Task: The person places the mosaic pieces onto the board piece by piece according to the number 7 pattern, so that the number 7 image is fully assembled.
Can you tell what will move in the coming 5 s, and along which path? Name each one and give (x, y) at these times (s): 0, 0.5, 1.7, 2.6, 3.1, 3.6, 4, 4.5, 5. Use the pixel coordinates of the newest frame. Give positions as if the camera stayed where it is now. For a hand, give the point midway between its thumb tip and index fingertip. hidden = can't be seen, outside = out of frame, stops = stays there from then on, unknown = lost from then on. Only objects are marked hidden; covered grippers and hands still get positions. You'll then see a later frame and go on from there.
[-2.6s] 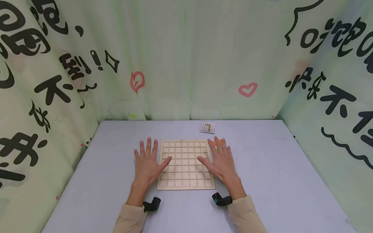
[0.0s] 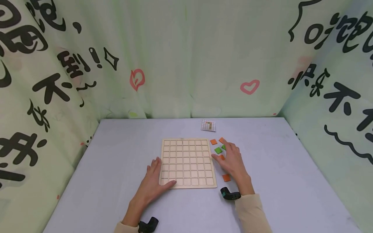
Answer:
orange square mosaic tile: (222, 157) (222, 157) (222, 155) (218, 153) (215, 150) (209, 147) (205, 145) (198, 145) (192, 145)
right hand: (222, 146) (224, 151) (223, 156) (221, 152) (218, 149) (214, 146) (210, 144) (204, 143) (198, 143)

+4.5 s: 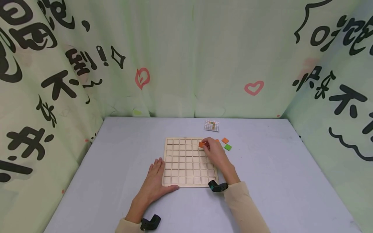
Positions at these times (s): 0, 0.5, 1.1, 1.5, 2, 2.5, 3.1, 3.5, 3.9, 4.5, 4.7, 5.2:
orange square mosaic tile: (201, 144) (195, 145) (188, 145) (185, 146) stops
right hand: (207, 143) (201, 143) (194, 144) (191, 144) (190, 144) (188, 145) (188, 145) (188, 145) (188, 146) (192, 147) (194, 147) (199, 146)

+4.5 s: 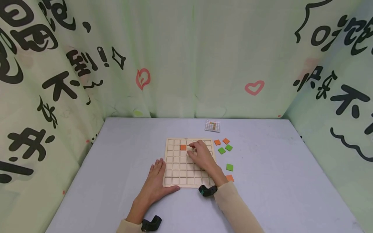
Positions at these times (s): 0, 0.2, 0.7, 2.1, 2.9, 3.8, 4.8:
right hand: (193, 147) (195, 148) (200, 147) (217, 145) (225, 146) stops

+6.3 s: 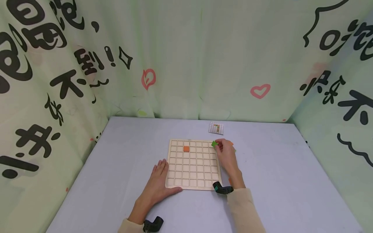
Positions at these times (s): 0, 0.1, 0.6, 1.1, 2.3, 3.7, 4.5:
green square mosaic tile: (214, 144) (211, 144) (204, 145) (199, 146) (193, 148) stops
right hand: (220, 143) (217, 143) (210, 144) (204, 145) (199, 147) (198, 147) (203, 146)

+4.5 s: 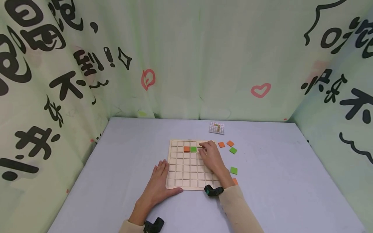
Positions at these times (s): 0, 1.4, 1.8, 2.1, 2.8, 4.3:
right hand: (204, 146) (222, 143) (225, 143) (226, 143) (224, 143) (227, 145)

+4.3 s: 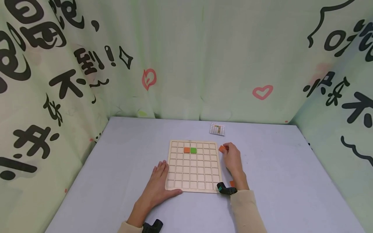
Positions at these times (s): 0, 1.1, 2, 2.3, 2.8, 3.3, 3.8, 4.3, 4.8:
orange square mosaic tile: (222, 149) (217, 146) (209, 147) (205, 148) (202, 150) stops
right hand: (228, 147) (222, 144) (214, 145) (211, 146) (208, 147) stops

